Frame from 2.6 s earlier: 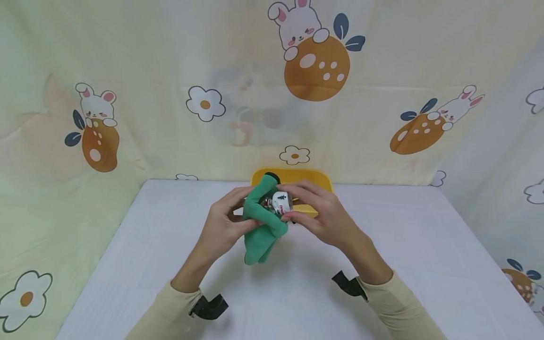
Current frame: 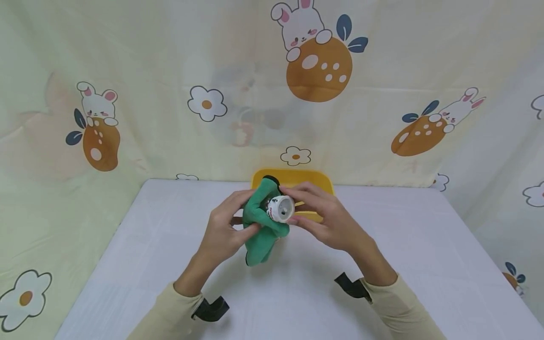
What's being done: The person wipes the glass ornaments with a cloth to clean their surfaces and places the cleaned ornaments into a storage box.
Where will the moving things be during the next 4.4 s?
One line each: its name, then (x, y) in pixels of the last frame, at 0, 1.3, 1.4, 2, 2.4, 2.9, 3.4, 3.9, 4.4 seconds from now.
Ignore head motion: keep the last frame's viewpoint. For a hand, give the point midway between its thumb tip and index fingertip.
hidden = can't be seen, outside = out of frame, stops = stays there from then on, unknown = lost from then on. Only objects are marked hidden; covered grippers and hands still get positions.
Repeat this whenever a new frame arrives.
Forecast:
green cleaning cloth: (261, 223) (257, 215) (257, 213) (259, 211) (258, 211) (260, 212) (257, 209) stops
snow globe with red figure: (279, 208) (285, 201) (286, 200) (275, 202) (278, 201) (280, 200) (274, 197) stops

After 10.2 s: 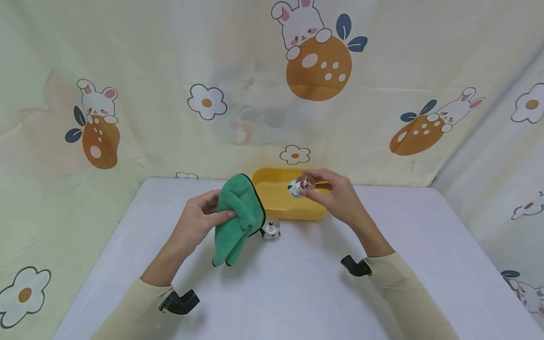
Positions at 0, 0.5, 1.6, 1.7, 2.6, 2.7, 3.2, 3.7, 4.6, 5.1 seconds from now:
green cleaning cloth: (238, 217) (222, 219) (197, 224) (197, 225) (219, 216) (222, 214) (237, 209) (250, 205) (272, 215) (265, 211)
snow globe with green figure: (271, 230) (271, 230) (271, 230) (271, 230) (271, 230) (271, 230) (273, 232) (295, 216) (297, 203) (287, 198)
left hand: (245, 203) (229, 207) (205, 211) (205, 211) (225, 204) (228, 203) (242, 198) (254, 194) (279, 198) (271, 195)
right hand: (309, 184) (311, 184) (311, 189) (311, 187) (286, 220) (284, 223) (279, 225) (300, 213) (294, 198) (296, 197)

